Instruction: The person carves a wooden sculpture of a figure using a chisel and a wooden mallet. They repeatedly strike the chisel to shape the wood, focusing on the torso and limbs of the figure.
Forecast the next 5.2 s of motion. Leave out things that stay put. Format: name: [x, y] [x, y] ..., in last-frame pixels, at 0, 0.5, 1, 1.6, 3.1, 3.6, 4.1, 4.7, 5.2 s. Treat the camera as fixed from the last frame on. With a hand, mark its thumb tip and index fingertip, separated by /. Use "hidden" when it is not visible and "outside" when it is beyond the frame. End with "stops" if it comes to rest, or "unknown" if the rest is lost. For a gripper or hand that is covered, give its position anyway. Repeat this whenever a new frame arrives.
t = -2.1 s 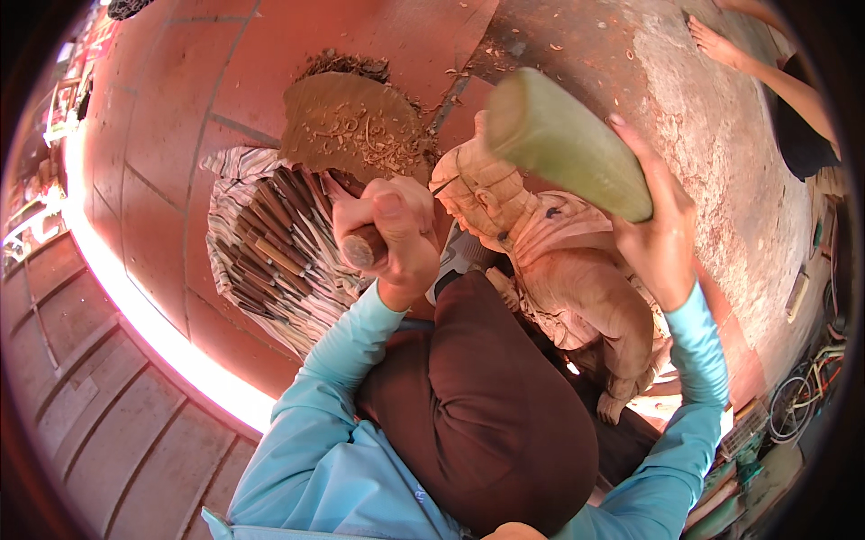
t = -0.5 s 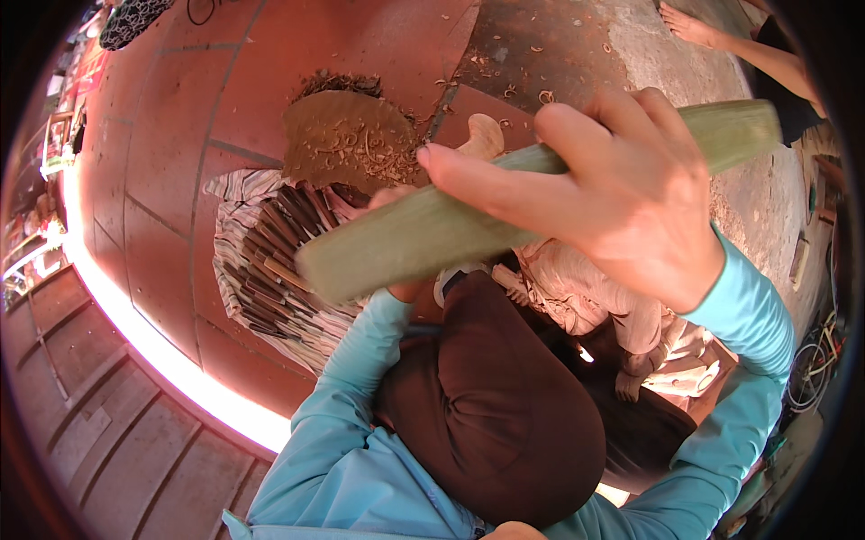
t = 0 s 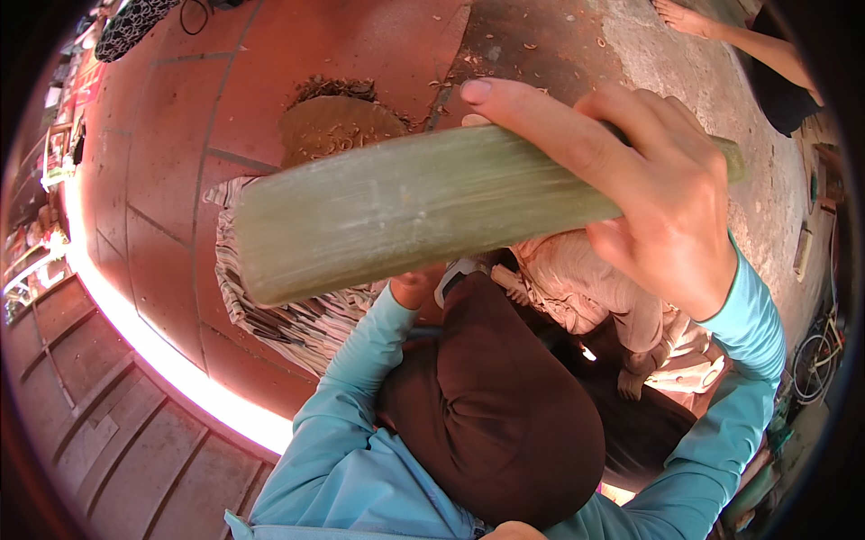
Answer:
long green block mallet: [493, 186] [489, 209] [545, 197] [605, 106] [650, 127] [676, 118] [678, 118] [696, 126] [667, 113]
chisel with dark wooden handle: hidden hidden hidden [572, 167] [538, 142] [530, 143] [514, 150] [521, 158] [513, 156]
left hand: [458, 217]/[432, 200] [454, 222]/[424, 204] [465, 214]/[434, 198] [603, 183]/[589, 157] [597, 141]/[573, 106] [590, 144]/[564, 106] [580, 154]/[548, 117] stops
right hand: [577, 186]/[518, 103] [535, 212]/[510, 85] [574, 202]/[508, 139] [643, 149]/[627, 83] [641, 150]/[652, 114] [646, 154]/[660, 112] [643, 153]/[656, 118] [649, 157]/[660, 118] [644, 152]/[656, 108]

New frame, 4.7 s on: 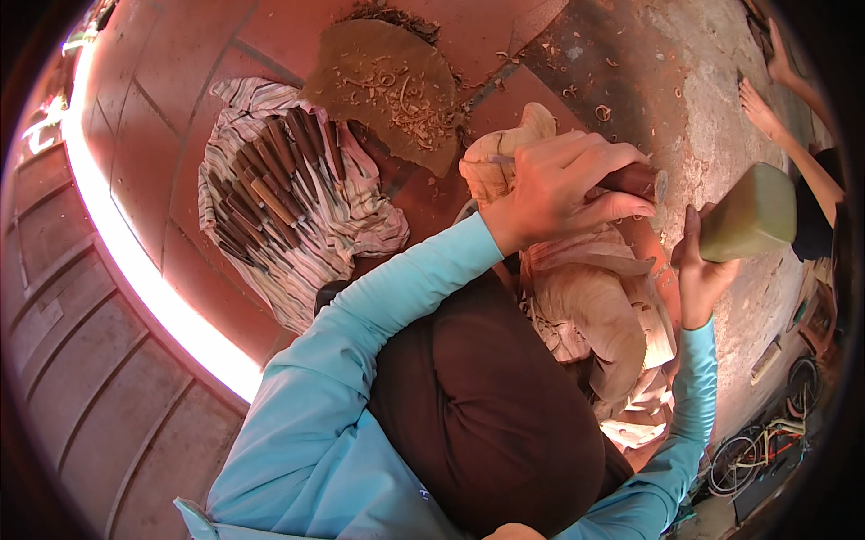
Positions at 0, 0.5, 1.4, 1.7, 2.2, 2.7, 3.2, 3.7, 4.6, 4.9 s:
long green block mallet: [741, 220] [721, 194] [677, 180] [683, 185] [639, 227] [672, 215] [689, 212] [684, 220] [685, 252] [700, 250]
chisel with dark wooden handle: [581, 175] [572, 169] [527, 148] [473, 124] hidden hidden hidden hidden hidden hidden
left hand: [636, 207]/[633, 159] [635, 203]/[628, 156] [592, 162]/[593, 121] [468, 107]/[422, 78] [469, 190]/[426, 148] [460, 184]/[465, 156] [439, 164]/[439, 142] [482, 164]/[489, 134] [487, 166]/[499, 133] [477, 163]/[488, 146]
right hand: [685, 223]/[712, 195] [683, 216]/[714, 185] [672, 221]/[701, 171] [685, 236]/[713, 178] [667, 254]/[683, 160] [670, 220]/[655, 158] [691, 209]/[685, 153] [699, 208]/[688, 158] [708, 233]/[730, 192] [715, 222]/[733, 194]

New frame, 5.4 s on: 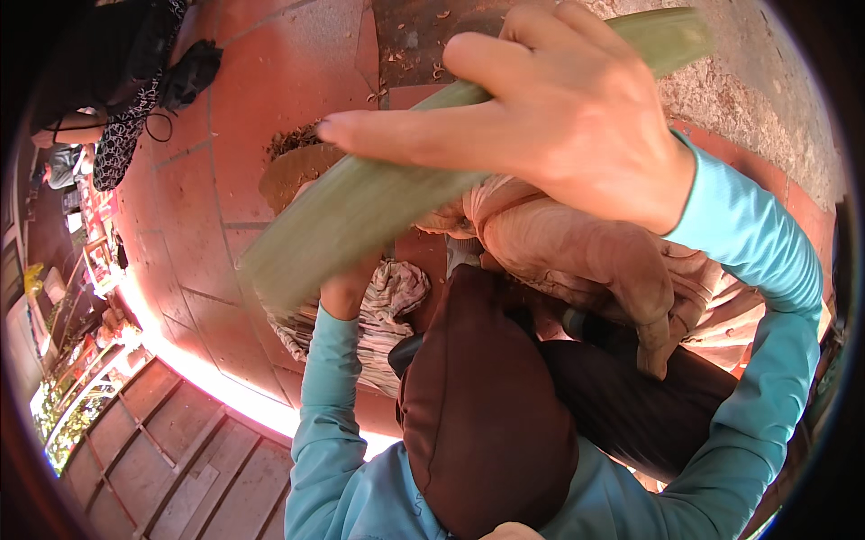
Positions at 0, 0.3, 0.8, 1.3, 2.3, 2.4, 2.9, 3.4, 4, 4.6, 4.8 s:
long green block mallet: [459, 135] [469, 151] [470, 137] [495, 122] [502, 148] [503, 155] [527, 117] [516, 135] [526, 126] [536, 118] [541, 104]
left hand: [369, 197]/[356, 178] [379, 188]/[370, 167] [378, 191]/[365, 169] [392, 180]/[385, 164] [382, 181]/[383, 165] [385, 182]/[388, 168] [420, 166]/[424, 151] [403, 157]/[400, 142] [405, 164]/[405, 149] [427, 151]/[427, 133] [436, 148]/[435, 129]
right hand: [456, 111]/[366, 103] [465, 102]/[374, 82] [508, 93]/[416, 48] [501, 77]/[440, 62] [562, 93]/[491, 54] [557, 87]/[498, 61] [556, 86]/[504, 55] [551, 85]/[505, 43] [553, 93]/[522, 42] [570, 89]/[550, 40] [575, 94]/[542, 40]

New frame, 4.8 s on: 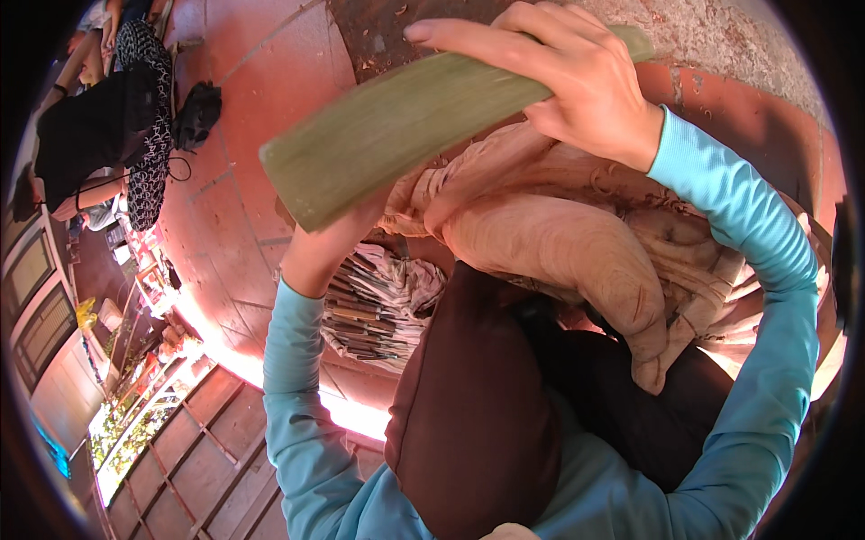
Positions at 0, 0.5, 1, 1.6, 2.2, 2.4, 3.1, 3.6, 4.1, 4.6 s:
long green block mallet: [453, 101] [460, 84] [454, 92] [463, 67] [454, 43] [453, 42] [449, 49] [458, 39] outside outside
chisel with dark wooden handle: hidden hidden hidden [278, 195] [297, 133] [300, 131] [315, 120] [331, 112] [452, 97] [441, 98]
left hand: [390, 162]/[384, 144] [394, 157]/[387, 137] [397, 159]/[393, 141] [233, 201]/[245, 191] [255, 103]/[273, 87] [262, 100]/[280, 85] [279, 77]/[288, 73] [295, 65]/[309, 65] [507, 82]/[474, 39] [498, 69]/[458, 44]
right hand: [504, 72]/[417, 36] [521, 69]/[418, 21] [513, 74]/[408, 34] [506, 73]/[430, 29] [502, 65]/[454, 16] [501, 65]/[453, 16] [499, 67]/[454, 20] [504, 64]/[462, 13] [537, 48]/outside [531, 31]/outside

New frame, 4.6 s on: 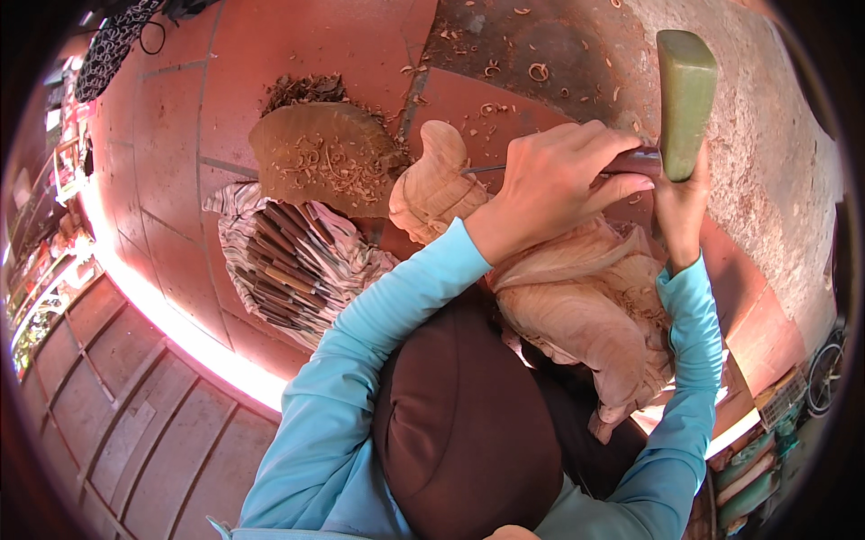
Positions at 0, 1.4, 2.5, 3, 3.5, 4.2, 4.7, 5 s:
long green block mallet: [684, 111] [711, 125] [718, 135] [664, 128] [618, 130] [707, 191] [530, 426] [491, 483]
chisel with dark wooden handle: [574, 165] [565, 150] [567, 158] [557, 127] [478, 199] [374, 278] [465, 301] [464, 302]
left hand: [640, 187]/[632, 144] [632, 168]/[622, 122] [631, 179]/[625, 130] [607, 135]/[584, 76] [521, 214]/[508, 179] [359, 276]/[345, 262] [469, 321]/[443, 320] [474, 314]/[475, 318]
right hand: [649, 145]/[676, 113] [658, 149]/[684, 129] [662, 149]/[685, 140] [651, 156]/[679, 121] [641, 165]/[643, 115] [700, 257]/[734, 215] [578, 466]/[575, 444] [510, 480]/[442, 456]

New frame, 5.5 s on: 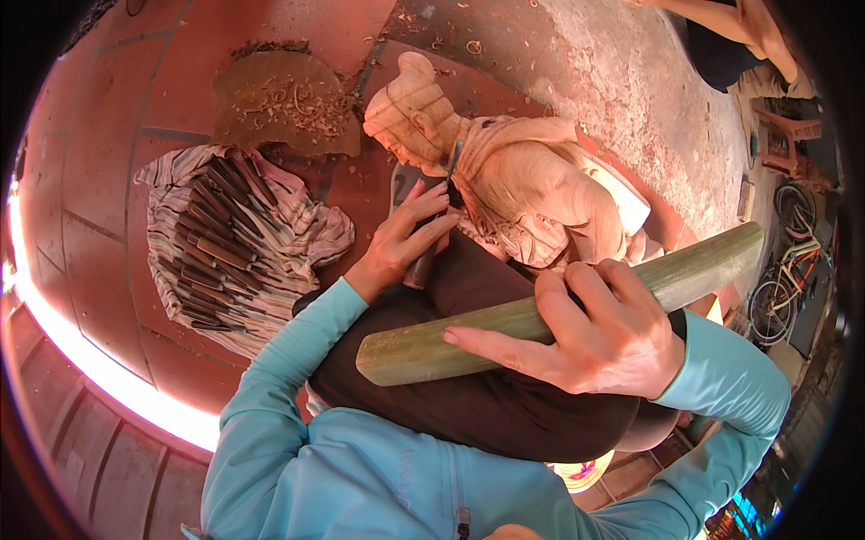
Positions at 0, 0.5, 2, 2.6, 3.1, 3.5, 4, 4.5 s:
long green block mallet: [561, 313] [587, 285] [565, 317] [565, 313] [587, 260] [580, 282] [598, 241] [598, 207]
chisel with dark wooden handle: [437, 213] [439, 210] [438, 210] [442, 206] [445, 204] [451, 194] [462, 183] [469, 157]
left hand: [443, 233]/[458, 217] [447, 222]/[456, 211] [446, 217]/[459, 203] [451, 214]/[463, 194] [458, 205]/[470, 183] [462, 201]/[472, 176] [466, 194]/[484, 159] [473, 161]/[486, 134]
right hand: [537, 332]/[457, 327] [541, 292]/[448, 291] [535, 313]/[461, 341] [536, 318]/[487, 328] [549, 262]/[504, 259] [568, 259]/[527, 263] [602, 237]/[572, 228] [618, 222]/[592, 183]

